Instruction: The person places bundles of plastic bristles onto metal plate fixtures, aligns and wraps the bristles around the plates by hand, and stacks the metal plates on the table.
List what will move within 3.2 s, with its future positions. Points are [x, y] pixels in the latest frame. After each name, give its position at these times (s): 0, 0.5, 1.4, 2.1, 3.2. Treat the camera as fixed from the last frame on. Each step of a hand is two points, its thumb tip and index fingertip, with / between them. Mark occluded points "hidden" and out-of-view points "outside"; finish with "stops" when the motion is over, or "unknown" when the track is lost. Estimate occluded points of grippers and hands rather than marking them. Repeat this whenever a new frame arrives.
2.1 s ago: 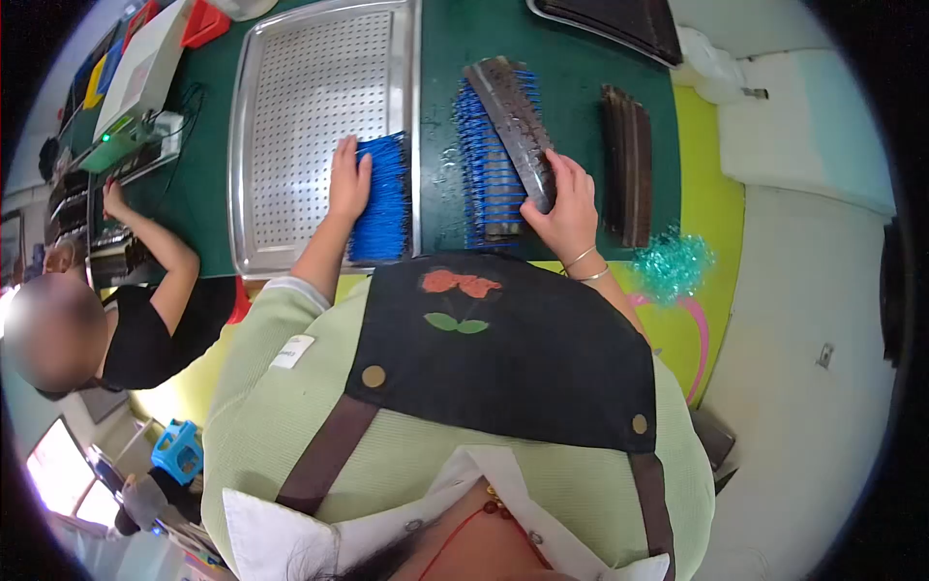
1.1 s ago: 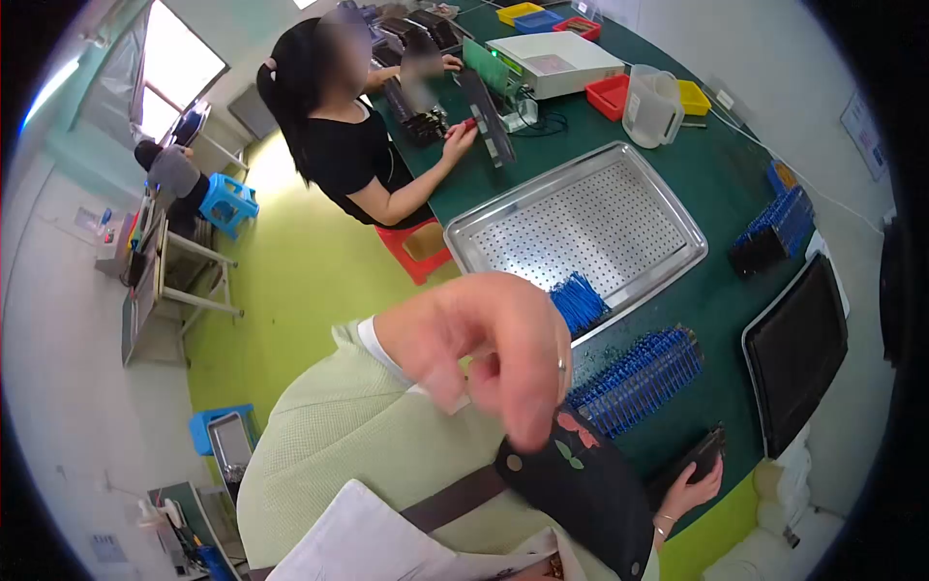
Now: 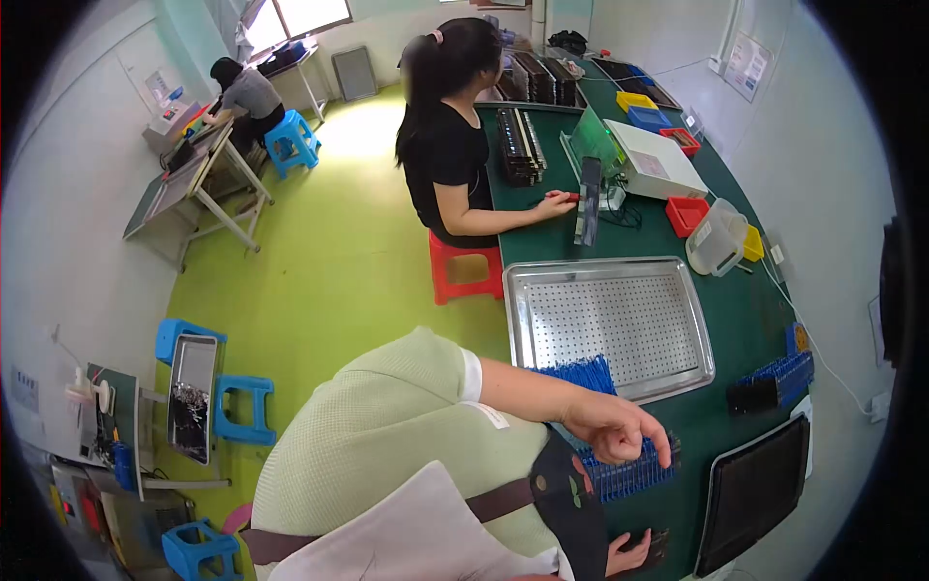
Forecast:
clear green tape strip: hidden [638, 468] [606, 521] hidden hidden
left hand: [634, 448]/[663, 466] [579, 485]/[614, 482] [576, 492]/[621, 484] [581, 484]/[625, 467] [545, 277]/[547, 286]
right hand: [639, 530]/[654, 528] [673, 495]/[679, 488] [608, 541]/[605, 540] outside outside

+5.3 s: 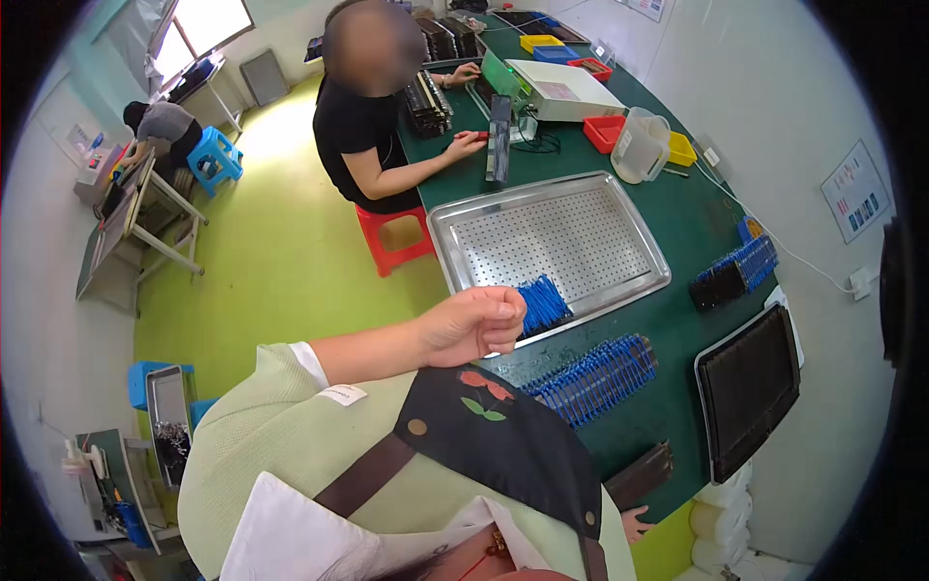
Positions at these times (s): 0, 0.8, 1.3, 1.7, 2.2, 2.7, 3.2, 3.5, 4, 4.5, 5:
bundle of blue plastic bristles: [592, 379] [592, 379] [592, 379] [592, 379] [592, 379] [592, 379] [590, 384] [589, 386] [604, 381] [603, 388] [581, 399]
left hand: [516, 308]/[511, 319] [529, 350]/[531, 356] unknown
right hand: [651, 507]/[659, 529] [648, 506]/[656, 527] [648, 505]/[657, 526] [649, 504]/[657, 525] [648, 506]/[655, 528] [694, 479]/[704, 479] [657, 370]/[656, 369] [646, 383]/[645, 383] [648, 377]/[646, 372] [621, 422]/[623, 418] [586, 479]/[588, 479]

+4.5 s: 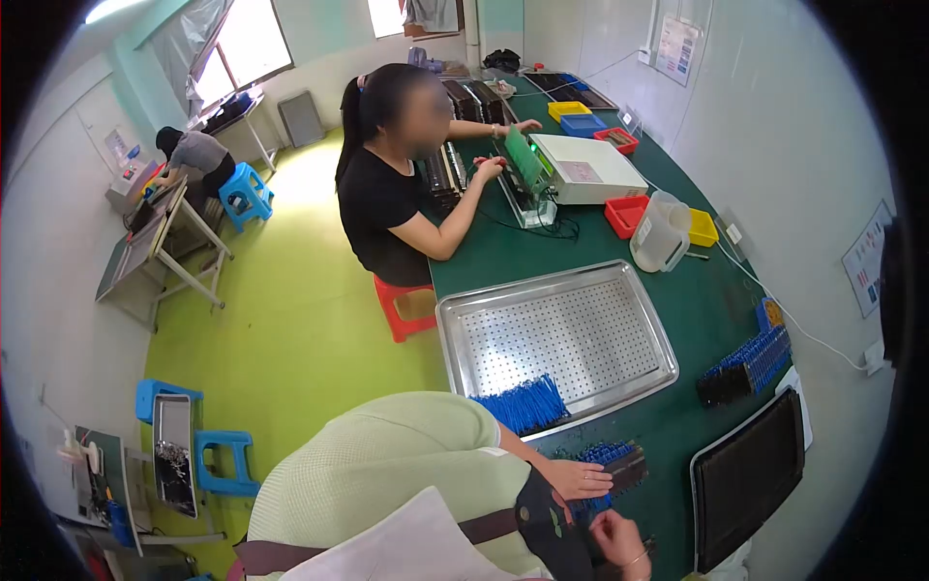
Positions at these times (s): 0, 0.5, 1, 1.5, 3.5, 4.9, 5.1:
dark metal plate: [605, 479] [605, 479] [605, 479] [605, 479] [596, 474] [589, 496] [595, 495]
bundle of blue plastic bristles: [588, 491] [563, 501] [546, 509] [550, 509] [544, 486] [570, 412] [573, 414]
left hand: [568, 517]/[608, 491] [549, 520]/[589, 499] [521, 536]/[573, 505] [531, 526]/[576, 504] [546, 494]/[539, 500] [557, 438]/[587, 422] [536, 503]/[577, 492]
right hand: [596, 529]/[599, 525] [557, 573]/[559, 573] outside outside [571, 511]/[589, 492] [565, 519]/[608, 522] [554, 511]/[596, 509]

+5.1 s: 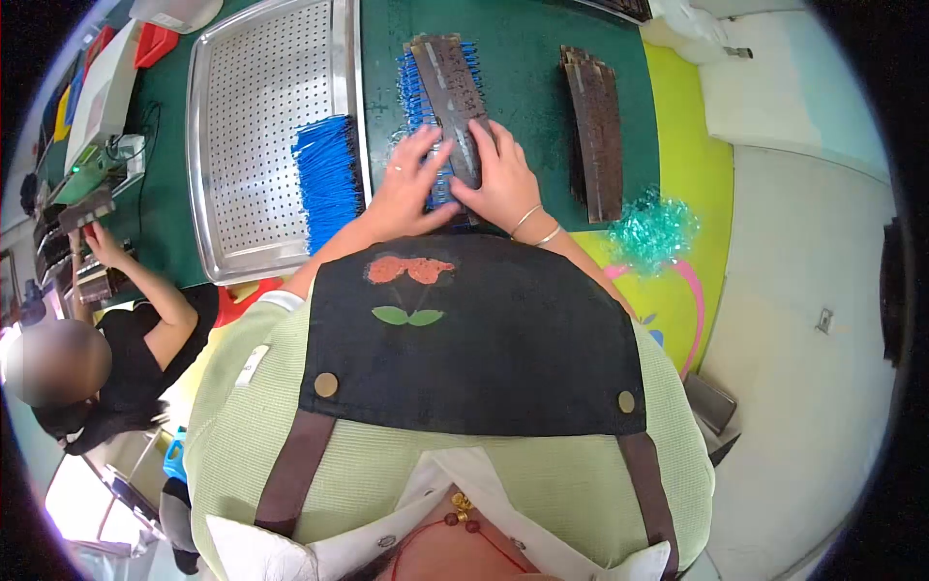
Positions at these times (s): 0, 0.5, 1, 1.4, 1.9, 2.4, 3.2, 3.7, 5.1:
dark metal plate: [459, 119] [599, 120] stops
bundle of blue plastic bristles: hidden [448, 122] [448, 122] [448, 122] [448, 122] [449, 122] [454, 130] [469, 162] [437, 168]
clear green tape strip: hidden [448, 118] [444, 105] [474, 143] [672, 236] hidden hidden hidden hidden
left hand: [451, 199]/[449, 142] [460, 215]/[475, 155] [446, 207]/[471, 151] [462, 213]/[462, 144] [469, 203]/[462, 131] [482, 95]/[455, 46] [490, 136]/[460, 79] [490, 196]/[470, 130] [436, 158]/[455, 162]
right hand: [470, 175]/[485, 119] [597, 162]/[618, 132] [422, 34]/[422, 25] [513, 165]/[518, 161] [671, 237]/[677, 235] [570, 62]/[569, 53] [456, 53]/[447, 53] [525, 168]/[529, 166] [556, 150]/[547, 109]

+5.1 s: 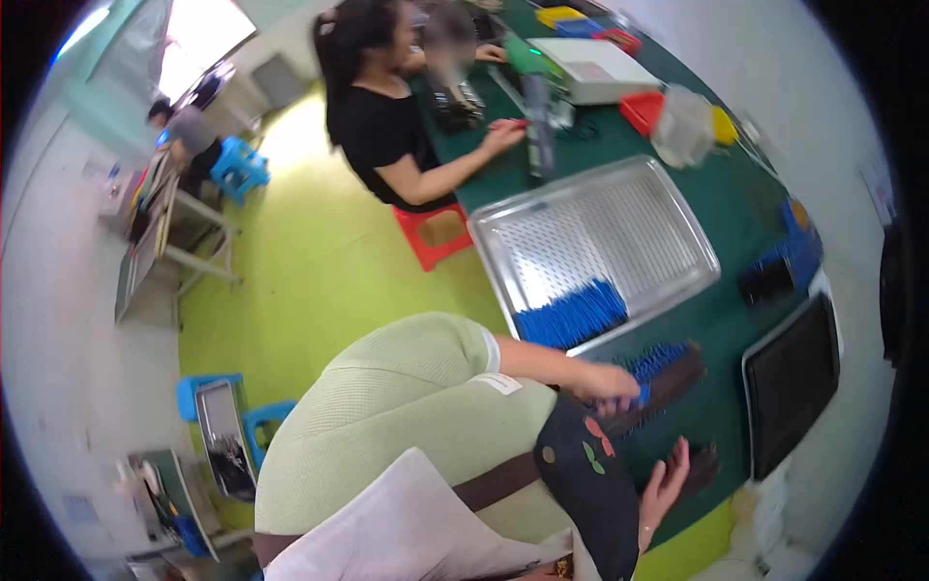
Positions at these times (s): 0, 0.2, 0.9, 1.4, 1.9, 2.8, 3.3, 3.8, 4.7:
dark metal plate: [656, 389] [660, 383] [658, 387] [653, 398] [670, 392] [696, 462] [686, 473] stops
bundle of blue plastic bristles: [624, 397] [613, 396] [586, 319] [613, 303] hidden hidden hidden hidden hidden
left hand: [641, 395]/[638, 407] [619, 398]/[610, 413] [599, 328]/[603, 335] [626, 303]/[624, 300] [248, 424]/[187, 319] outside/[154, 567] [400, 514]/[420, 441] [442, 499]/[471, 426] [439, 500]/[478, 435]
right hand: [669, 463]/[690, 446] [627, 393]/[619, 367] [621, 396]/[653, 374] [609, 407]/[654, 399] [625, 424]/[667, 406] [660, 484]/[695, 478] [665, 471]/[704, 473] [654, 484]/[691, 499] [650, 494]/[684, 504]

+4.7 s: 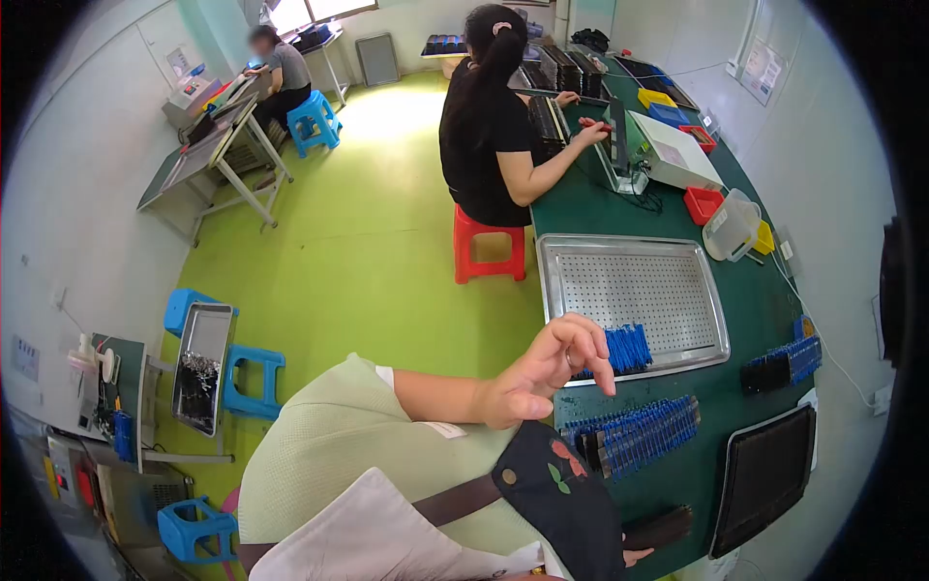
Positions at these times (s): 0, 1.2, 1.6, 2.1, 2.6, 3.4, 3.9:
stack of dark metal plates: [658, 532] [661, 529] [659, 525] [656, 529] [635, 537] [637, 538] [649, 535]
right hand: [624, 534]/[653, 552] [653, 523]/[683, 539] [658, 524]/[686, 534] [659, 528]/[684, 539] [666, 518]/[692, 540] [637, 551]/[631, 542] [656, 541]/[652, 538]

